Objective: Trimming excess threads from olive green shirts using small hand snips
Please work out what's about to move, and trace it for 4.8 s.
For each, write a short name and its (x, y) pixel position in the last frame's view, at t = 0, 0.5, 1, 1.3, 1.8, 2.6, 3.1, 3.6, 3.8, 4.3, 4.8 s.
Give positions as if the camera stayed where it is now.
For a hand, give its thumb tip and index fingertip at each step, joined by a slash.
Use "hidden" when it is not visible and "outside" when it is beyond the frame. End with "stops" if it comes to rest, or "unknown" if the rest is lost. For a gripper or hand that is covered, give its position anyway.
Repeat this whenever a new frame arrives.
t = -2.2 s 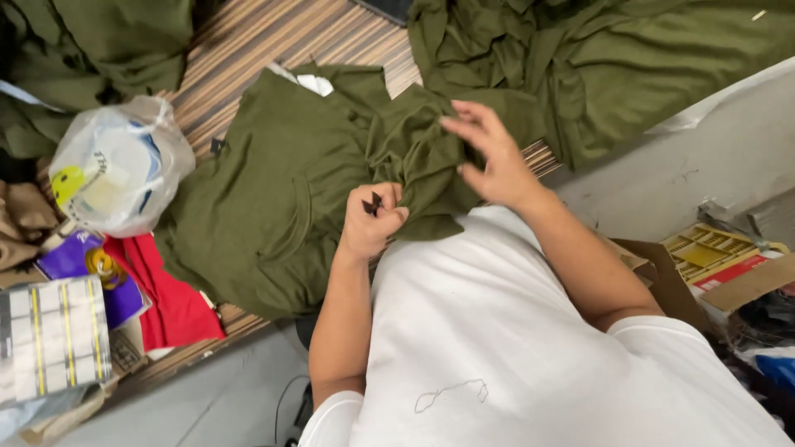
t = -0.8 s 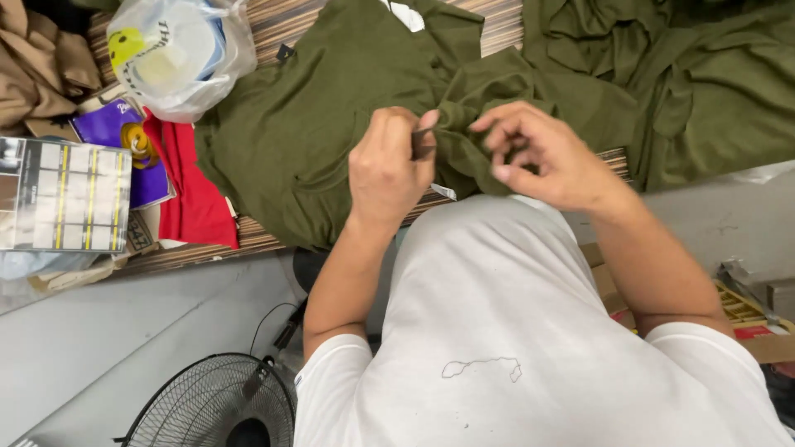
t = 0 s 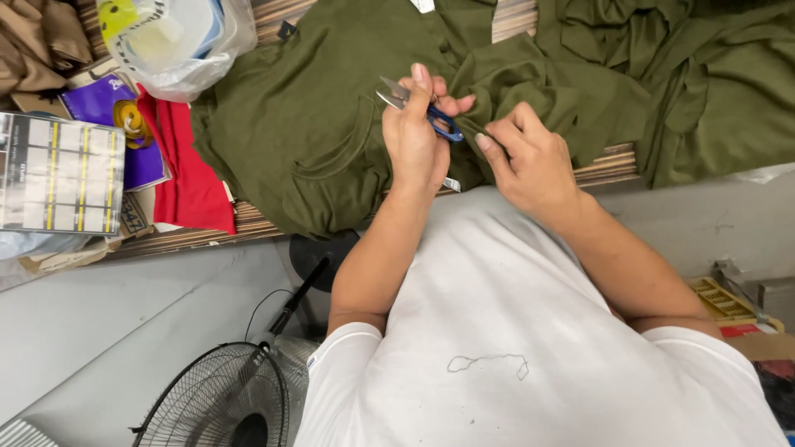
small blue-handled thread snips: (422, 109) (398, 111) (387, 123) (482, 175) (394, 148) (225, 142) (428, 180) (429, 164) (430, 158) (431, 146) (434, 12)
olive green shirt: (528, 106) (511, 108) (507, 108) (514, 111) (505, 118) (526, 93) (540, 85) stops
left hand: (419, 68)/(427, 98) (400, 70)/(410, 101) (397, 84)/(398, 108) (500, 184)/(469, 186) (428, 145)/(399, 162) (209, 103)/(231, 114) (457, 157)/(476, 145) (518, 176)/(529, 157) (514, 180)/(528, 177) (433, 109)/(450, 136) outside/(456, 27)
right hand: (485, 139)/(491, 136) (500, 157)/(498, 142) (496, 144)/(496, 151) (521, 147)/(526, 158) (526, 160)/(530, 128) (581, 26)/(579, 22) (458, 150)/(460, 136) (515, 152)/(515, 144) (513, 165)/(519, 160) (689, 211)/(711, 203) (692, 278)/(686, 283)

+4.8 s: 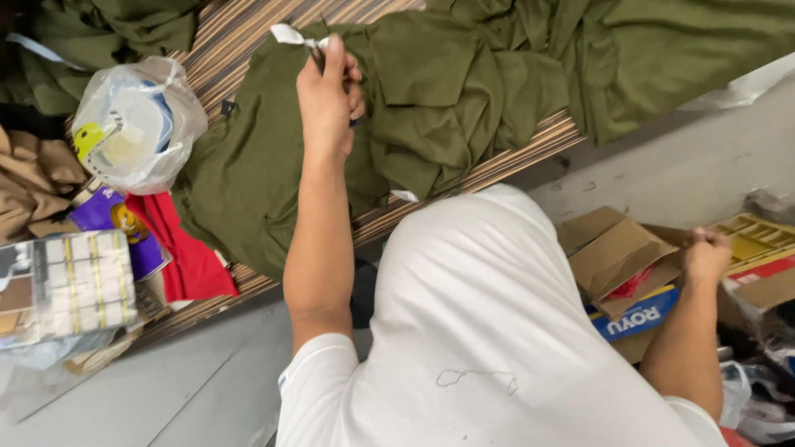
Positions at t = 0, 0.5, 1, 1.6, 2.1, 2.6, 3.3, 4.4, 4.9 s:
small blue-handled thread snips: (323, 65) (507, 156) (373, 64) (382, 180) (332, 166) (320, 212) (320, 199) (352, 210) (433, 139)
olive green shirt: (447, 99) (447, 99) (447, 102) (426, 129) (427, 131) (426, 150) (417, 141) (435, 144) (505, 113)
left hand: (333, 40)/(348, 70) (539, 116)/(546, 147) (389, 67)/(373, 75) (401, 175)/(384, 193) (344, 152)/(349, 153) (348, 200)/(346, 193) (341, 182)/(343, 181) (382, 193)/(387, 189) (456, 111)/(453, 113)
right hand: (698, 223)/(694, 229) (508, 200)/(514, 194) (597, 198)/(621, 188) (444, 108)/(456, 66) (493, 96)/(492, 108) (444, 186)/(439, 173) (429, 165)/(427, 151) (482, 137)/(475, 134) (551, 84)/(549, 68)

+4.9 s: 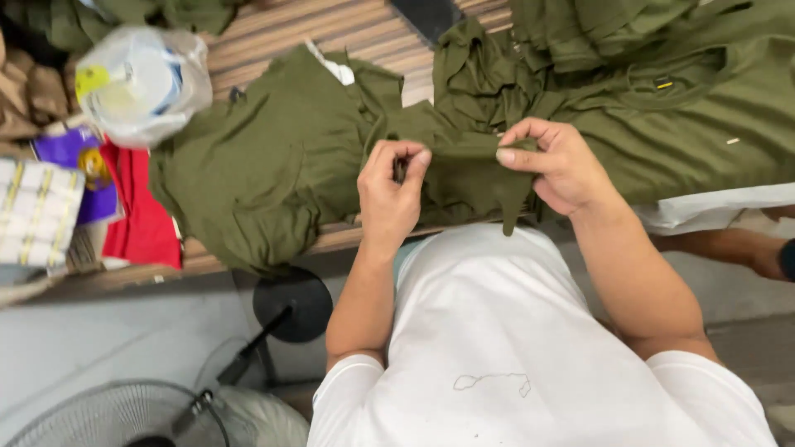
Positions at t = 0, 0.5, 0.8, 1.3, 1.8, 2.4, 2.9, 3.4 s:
small blue-handled thread snips: (400, 168) (502, 170) (512, 130) (515, 101) (511, 101) (503, 104) (499, 117) (482, 136)
olive green shirt: (466, 168) (442, 159) (440, 151) (441, 138) (439, 135) (434, 138) (429, 135) (416, 155)
left hand: (423, 151)/(421, 152) (515, 170)/(497, 133) (519, 142)/(496, 105) (523, 115)/(500, 80) (519, 113)/(496, 79) (513, 111)/(490, 78) (510, 115)/(493, 81) (500, 119)/(483, 91)
right hand: (505, 155)/(507, 143) (514, 116)/(502, 113) (524, 103)/(504, 102) (526, 93)/(508, 93) (520, 89)/(500, 91) (509, 115)/(499, 104) (499, 116)/(500, 113) (497, 122)/(498, 117)

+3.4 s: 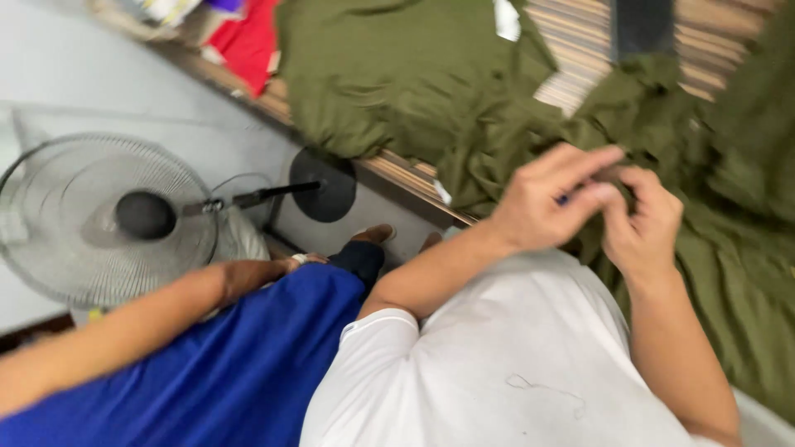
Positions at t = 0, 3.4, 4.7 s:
small blue-handled thread snips: (576, 190) hidden (465, 124)
olive green shirt: (509, 155) (484, 98) (521, 132)
left hand: (605, 189)/(614, 152) (551, 118)/(565, 105) (487, 112)/(491, 125)
right hand: (604, 184)/(609, 180) (525, 111)/(535, 99) (500, 159)/(501, 140)

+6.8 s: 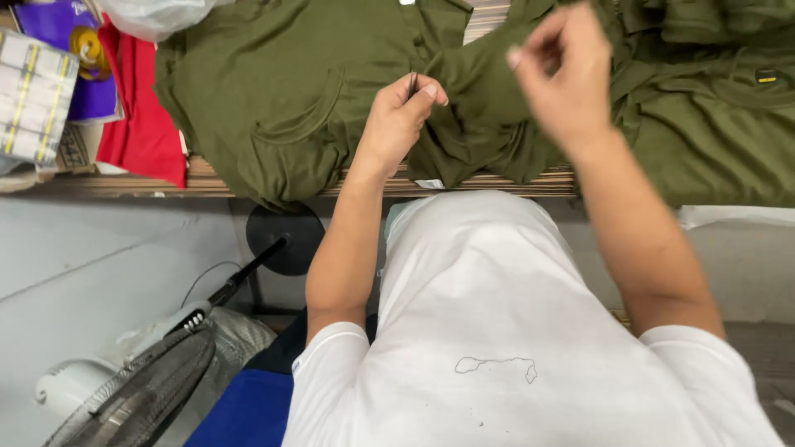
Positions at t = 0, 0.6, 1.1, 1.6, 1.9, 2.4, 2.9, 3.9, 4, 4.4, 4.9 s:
small blue-handled thread snips: (412, 87) (423, 53) (379, 57) (417, 60) (417, 54) (404, 44) (370, 54) (460, 91) (476, 116) (442, 110) (497, 62)
olive green shirt: (484, 112) (472, 112) (482, 108) (483, 104) (482, 112) (482, 111) (483, 111) (485, 122) (489, 120) (489, 126) (495, 124)
left hand: (433, 90)/(440, 103) (449, 62)/(423, 74) (408, 51)/(387, 71) (447, 29)/(433, 35) (428, 21)/(450, 18) (419, 17)/(439, 14) (365, 9)/(389, 8) (476, 85)/(478, 80) (465, 111)/(468, 102) (448, 115)/(447, 111) (505, 70)/(496, 79)
right hand: (517, 52)/(534, 48) (480, 103)/(483, 99) (496, 124)/(504, 112) (479, 114)/(470, 103) (475, 102)/(480, 102) (492, 106)/(488, 106) (497, 130)/(526, 136) (496, 123)/(501, 124) (496, 127)/(498, 131) (525, 133)/(525, 134) (464, 161)/(529, 91)

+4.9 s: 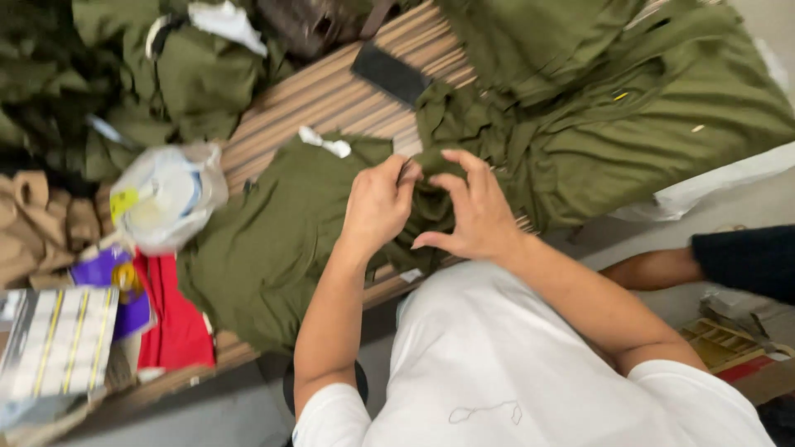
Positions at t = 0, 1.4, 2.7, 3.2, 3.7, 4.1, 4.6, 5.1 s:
small blue-handled thread snips: (405, 171) (339, 207) (305, 244) (339, 204) (345, 184) (341, 197) (360, 223) (358, 264)
olive green shirt: (432, 209) (438, 200) (406, 199) (406, 199) (412, 197) (401, 219) (416, 226) (432, 224)
left hand: (412, 174)/(411, 181) (360, 192)/(343, 206) (316, 235)/(316, 233) (345, 198)/(350, 197) (353, 184)/(354, 189) (345, 193)/(338, 197) (378, 207)/(386, 222) (348, 234)/(369, 248)
right hand: (413, 244)/(433, 180) (495, 183)/(501, 195) (412, 236)/(404, 223) (401, 226)/(395, 224) (399, 207)/(393, 200) (359, 192)/(364, 191) (395, 213)/(400, 212) (428, 219)/(434, 219)

